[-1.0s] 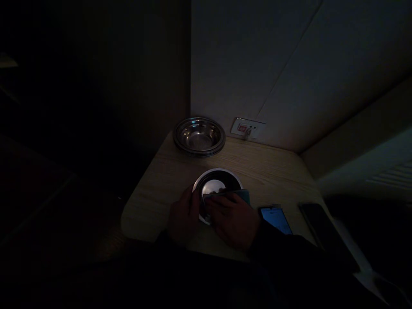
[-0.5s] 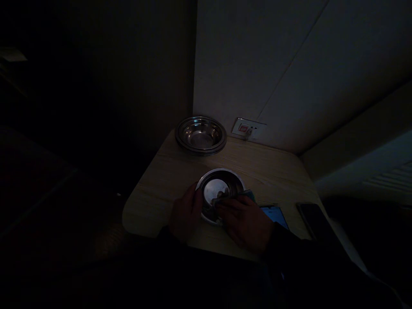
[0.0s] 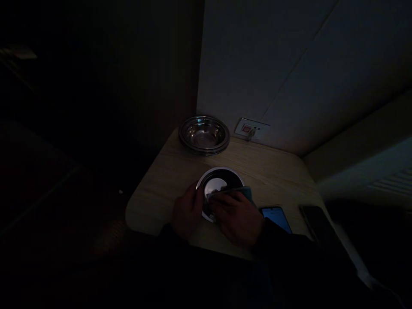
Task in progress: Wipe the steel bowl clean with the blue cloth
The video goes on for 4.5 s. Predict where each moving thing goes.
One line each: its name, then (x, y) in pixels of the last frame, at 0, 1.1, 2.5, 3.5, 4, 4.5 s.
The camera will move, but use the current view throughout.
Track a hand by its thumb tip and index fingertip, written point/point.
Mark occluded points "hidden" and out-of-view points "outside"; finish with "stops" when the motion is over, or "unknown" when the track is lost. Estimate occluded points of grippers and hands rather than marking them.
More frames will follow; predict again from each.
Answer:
blue cloth: (238, 195) (239, 193) (245, 197) (243, 195) (246, 198) (248, 199)

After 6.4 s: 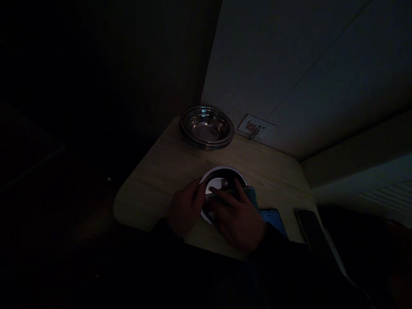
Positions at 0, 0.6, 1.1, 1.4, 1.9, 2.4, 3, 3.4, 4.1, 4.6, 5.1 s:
right hand: (218, 219)/(208, 208) (226, 222)/(217, 209) (220, 224)/(213, 212) (214, 220)/(206, 207) (216, 221)/(209, 208) (218, 220)/(210, 209) (217, 220)/(209, 208) (218, 221)/(210, 208) (219, 221)/(211, 208) (218, 220)/(210, 205) (218, 221)/(210, 208)

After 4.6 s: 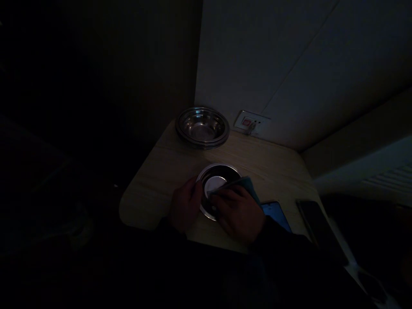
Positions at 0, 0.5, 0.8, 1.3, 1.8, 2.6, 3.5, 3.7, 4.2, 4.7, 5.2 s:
blue cloth: (241, 186) (245, 188) (246, 188) (246, 189) (241, 186) (249, 192) (241, 192) (242, 189) (245, 193) (242, 192) (241, 191)
right hand: (221, 217)/(213, 203) (221, 218)/(213, 206) (222, 218)/(214, 206) (222, 218)/(214, 207) (222, 219)/(212, 206) (237, 219)/(227, 209) (219, 222)/(209, 210) (218, 222)/(209, 209) (218, 220)/(211, 210) (219, 225)/(210, 212) (219, 221)/(209, 207)

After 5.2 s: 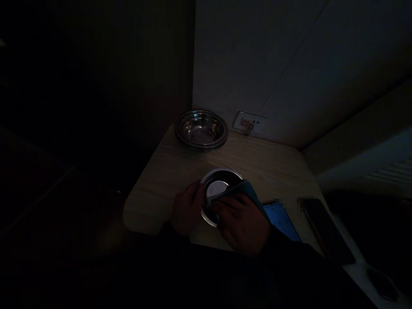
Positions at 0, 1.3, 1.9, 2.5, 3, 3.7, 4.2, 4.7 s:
small steel bowl: (222, 197) (225, 198) (226, 198) (227, 200) (225, 199) (232, 200) (232, 198) (227, 191)
blue cloth: (243, 191) (247, 193) (247, 192) (250, 194) (246, 202) (254, 206) (257, 205) (243, 194)
left hand: (203, 185)/(208, 184) (205, 186)/(210, 184) (205, 186)/(210, 183) (206, 187)/(210, 183) (203, 187)/(206, 183) (208, 199)/(206, 187) (210, 193)/(208, 179) (206, 184)/(206, 173)
right hand: (223, 224)/(212, 210) (224, 227)/(212, 211) (223, 228)/(212, 213) (233, 232)/(223, 219) (217, 228)/(208, 211) (228, 229)/(219, 217) (232, 230)/(224, 218) (220, 217)/(211, 205)

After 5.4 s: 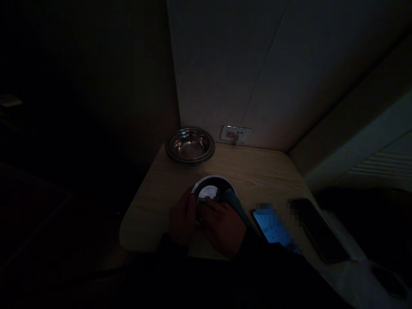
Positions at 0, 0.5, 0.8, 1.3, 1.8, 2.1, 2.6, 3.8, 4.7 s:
blue cloth: (230, 201) (232, 207) (236, 204) (231, 208) (235, 202) (235, 197) (235, 196) (229, 188) (235, 234)
left hand: (192, 195)/(196, 186) (192, 198)/(194, 187) (189, 195)/(191, 187) (192, 202)/(188, 191) (196, 194)/(199, 188) (195, 190)/(198, 184) (194, 190)/(197, 185) (194, 190)/(196, 184) (204, 181)/(211, 179)
right hand: (205, 223)/(198, 214) (207, 229)/(201, 217) (213, 230)/(205, 221) (208, 225)/(201, 214) (215, 222)/(208, 214) (213, 215)/(207, 202) (212, 217)/(205, 205) (213, 208)/(210, 198) (227, 211)/(226, 212)

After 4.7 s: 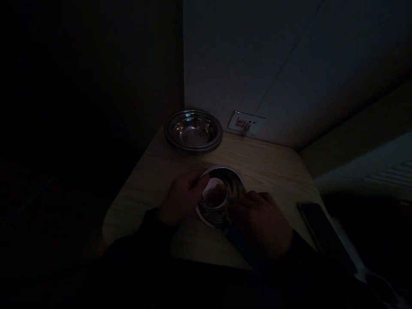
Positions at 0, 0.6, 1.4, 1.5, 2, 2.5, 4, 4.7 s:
blue cloth: (239, 239) (227, 230) (229, 230) (227, 231) (227, 232) (224, 231) (226, 205) (268, 192)
left hand: (209, 175)/(216, 174) (207, 174)/(214, 175) (205, 176)/(212, 179) (205, 177)/(212, 178) (206, 178)/(212, 178) (208, 178)/(215, 177) (201, 180)/(204, 175) (202, 179)/(205, 175)
right hand: (232, 212)/(231, 213) (222, 201)/(218, 203) (219, 201)/(219, 205) (219, 200)/(218, 203) (217, 202)/(219, 206) (218, 200)/(218, 204) (219, 223)/(209, 210) (299, 167)/(292, 159)

